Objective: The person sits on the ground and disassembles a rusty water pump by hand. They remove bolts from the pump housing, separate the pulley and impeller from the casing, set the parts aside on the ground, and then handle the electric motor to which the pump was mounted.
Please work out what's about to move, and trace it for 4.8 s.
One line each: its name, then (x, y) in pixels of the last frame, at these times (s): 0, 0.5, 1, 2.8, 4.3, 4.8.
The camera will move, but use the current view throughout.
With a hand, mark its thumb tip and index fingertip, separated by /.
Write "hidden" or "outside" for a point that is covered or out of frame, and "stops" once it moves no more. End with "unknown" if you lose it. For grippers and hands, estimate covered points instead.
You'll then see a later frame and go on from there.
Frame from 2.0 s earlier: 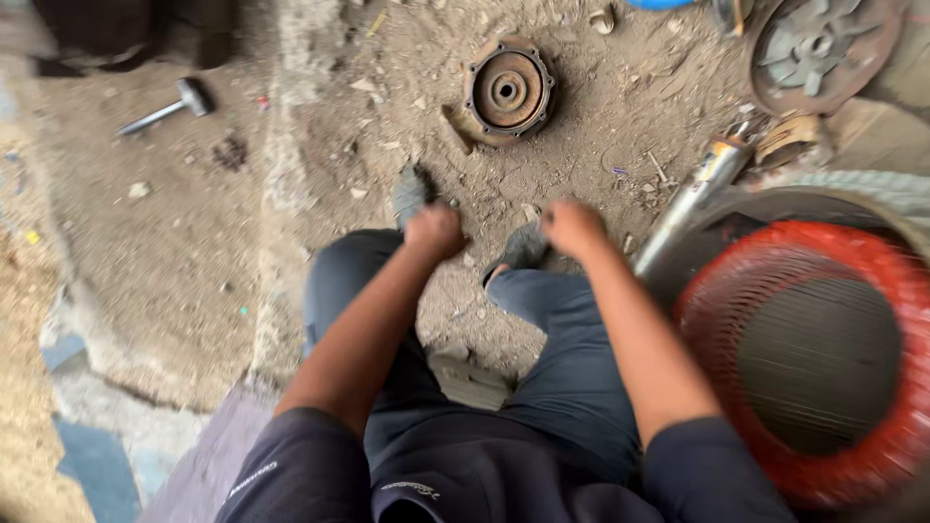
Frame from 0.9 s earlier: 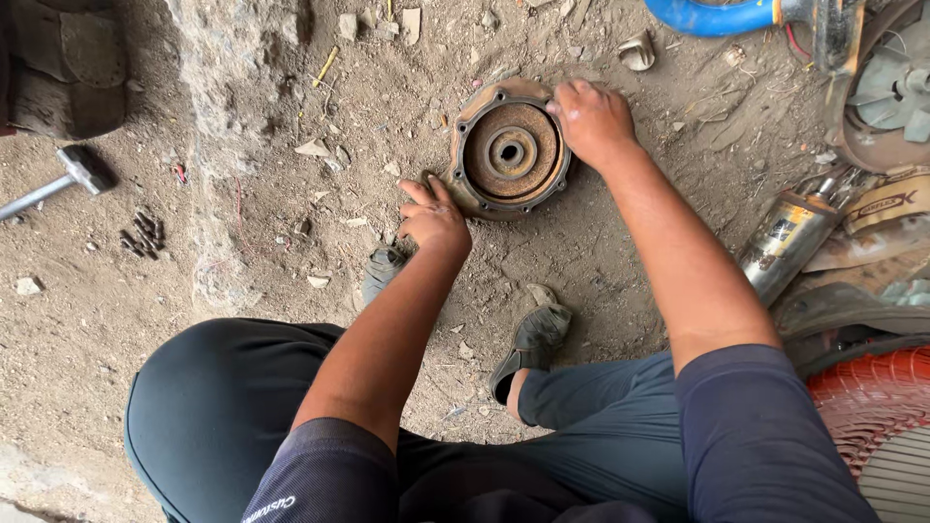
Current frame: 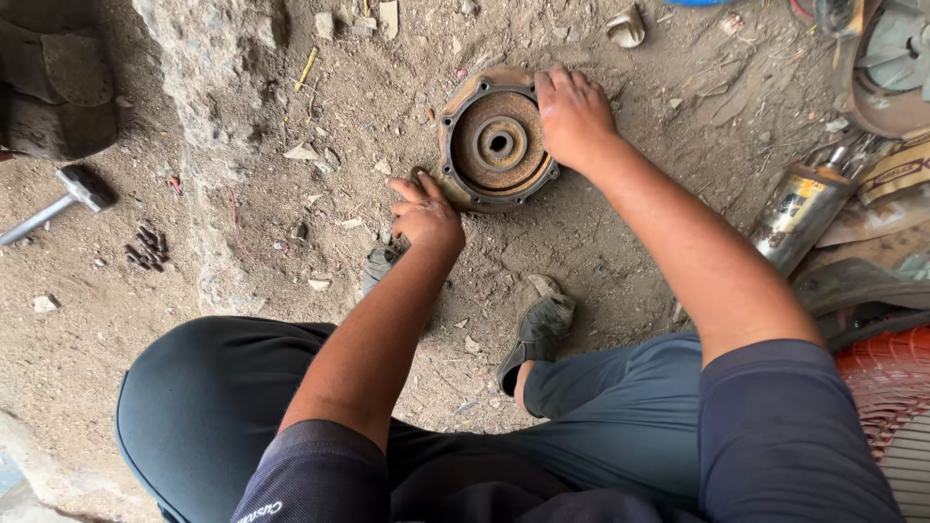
blue curved pipe with strainer and metal flange: (700, 1) (700, 1) (700, 1) (700, 1) outside outside
left hand: (441, 222)/(415, 166) (450, 223)/(414, 159) (463, 240)/(413, 157) (431, 204)/(416, 148) (459, 219)/(411, 139) (456, 222)/(409, 139)
right hand: (556, 109)/(543, 65) (601, 143)/(610, 135) (650, 97)/(647, 66) outside outside outside

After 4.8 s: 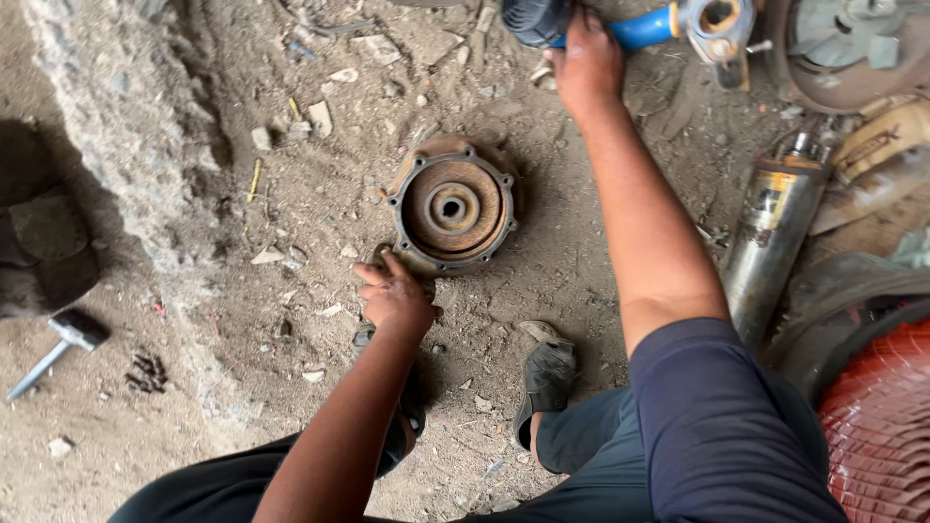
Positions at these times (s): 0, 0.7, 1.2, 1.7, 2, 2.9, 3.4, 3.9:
blue curved pipe with strainer and metal flange: (642, 29) (642, 33) (643, 34) (640, 27) (636, 25) (631, 25) (632, 33) (613, 26)
right hand: (541, 46)/outside (537, 45)/outside (537, 42)/outside (530, 6)/outside outside (675, 101)/(729, 94) (703, 51)/(725, 25) outside

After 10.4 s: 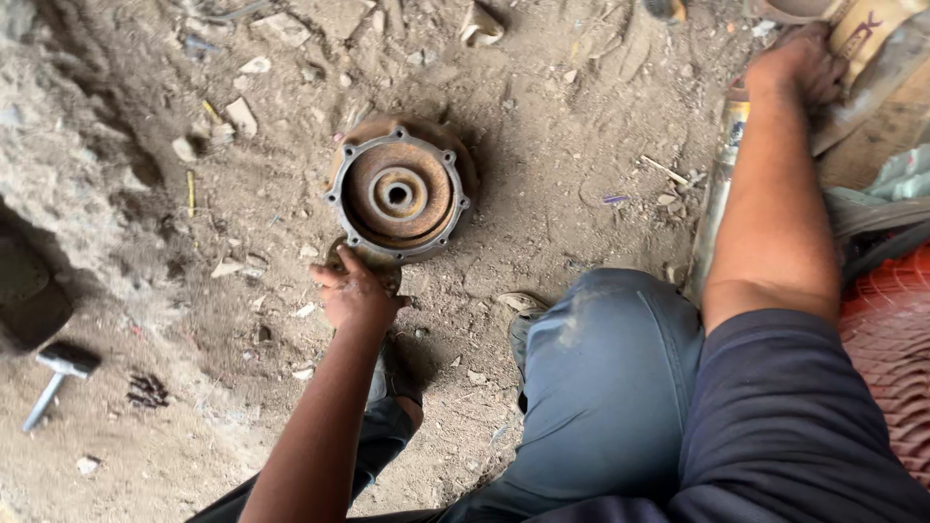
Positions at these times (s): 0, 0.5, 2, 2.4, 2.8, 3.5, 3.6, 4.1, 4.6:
rusty round pump impeller: (398, 193) (398, 193) (405, 198) (406, 196) (416, 187) (401, 196) (401, 196) (396, 195) (392, 202)
left hand: (412, 304)/(334, 244) (415, 304)/(339, 245) (408, 288)/(346, 241) (393, 278)/(349, 236) (389, 276)/(349, 235) (395, 268)/(351, 233) (405, 268)/(343, 235) (392, 262)/(341, 238) (431, 257)/(341, 223)
right hand: (773, 40)/(821, 15) (650, 52)/(653, 42) (421, 235)/(364, 178) (427, 234)/(367, 173) (441, 223)/(389, 166) (437, 151)/(434, 120) (444, 177)/(436, 147) (422, 267)/(422, 229) (402, 259)/(408, 234)

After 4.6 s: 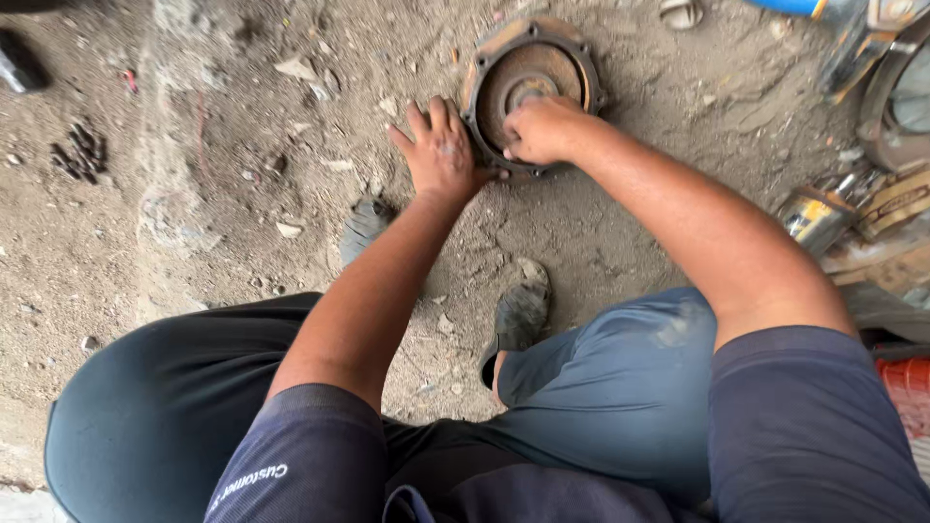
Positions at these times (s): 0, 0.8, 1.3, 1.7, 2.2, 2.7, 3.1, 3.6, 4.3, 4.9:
rusty round pump impeller: (532, 97) (638, 136) (650, 196) (623, 252) (629, 230) (609, 258) (595, 271) (558, 234) (552, 254) (528, 301)
left hand: (506, 179)/(444, 95) (490, 182)/(445, 119) (529, 168)/(471, 93) (576, 147)/(577, 130) (565, 186)/(556, 184) (539, 226)/(535, 198) (537, 283)/(518, 234) (522, 211)/(497, 151) (513, 161)/(569, 218) (480, 233)/(427, 197)
right hand: (491, 161)/(508, 143) (625, 176)/(655, 162) (742, 246)/(733, 237) (740, 294)/(658, 210) (724, 240)/(662, 177) (675, 270)/(662, 198) (711, 246)/(626, 190) (602, 309)/(618, 251) (549, 365)/(596, 289) (508, 336)/(534, 265)

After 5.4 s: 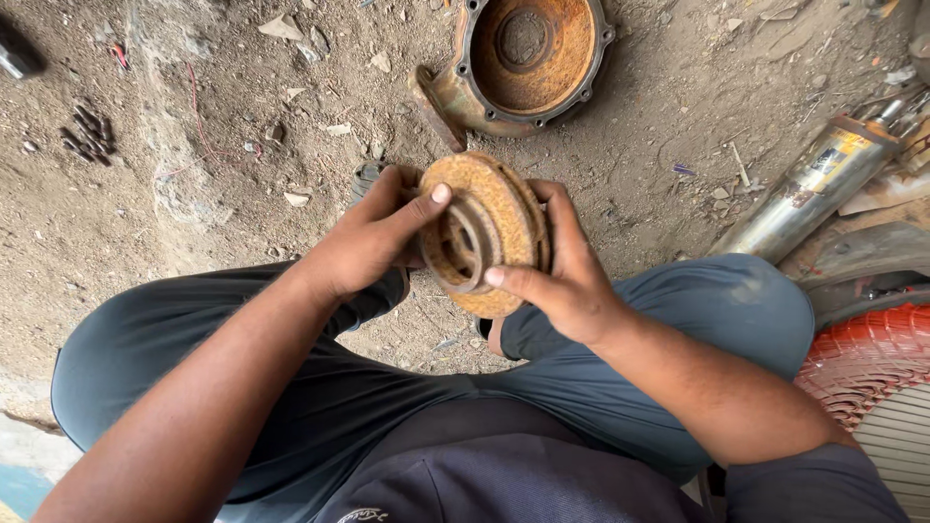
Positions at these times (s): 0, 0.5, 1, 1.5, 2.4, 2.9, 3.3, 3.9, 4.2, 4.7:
rusty round pump impeller: (480, 232) (473, 254) (496, 216) (561, 151) (607, 112) (683, 95) (650, 152) (633, 168) (627, 173) (614, 196)
left hand: (441, 190)/(439, 189) (454, 209)/(424, 210) (484, 196)/(407, 177) (553, 105)/(474, 66) (581, 18)/(561, 54) (600, 108)/(555, 89) (595, 145)/(620, 144) (606, 220)/(585, 112) (602, 225)/(582, 100) (526, 300)/(607, 61)
right hand: (496, 274)/(511, 192) (475, 293)/(496, 218) (547, 202)/(537, 166) (627, 136)/(611, 95) (650, 96)/(623, 55) (720, 87)/(664, 20) (700, 137)/(682, 29) (671, 157)/(709, 25) (650, 176)/(719, 28) (644, 190)/(721, 83)

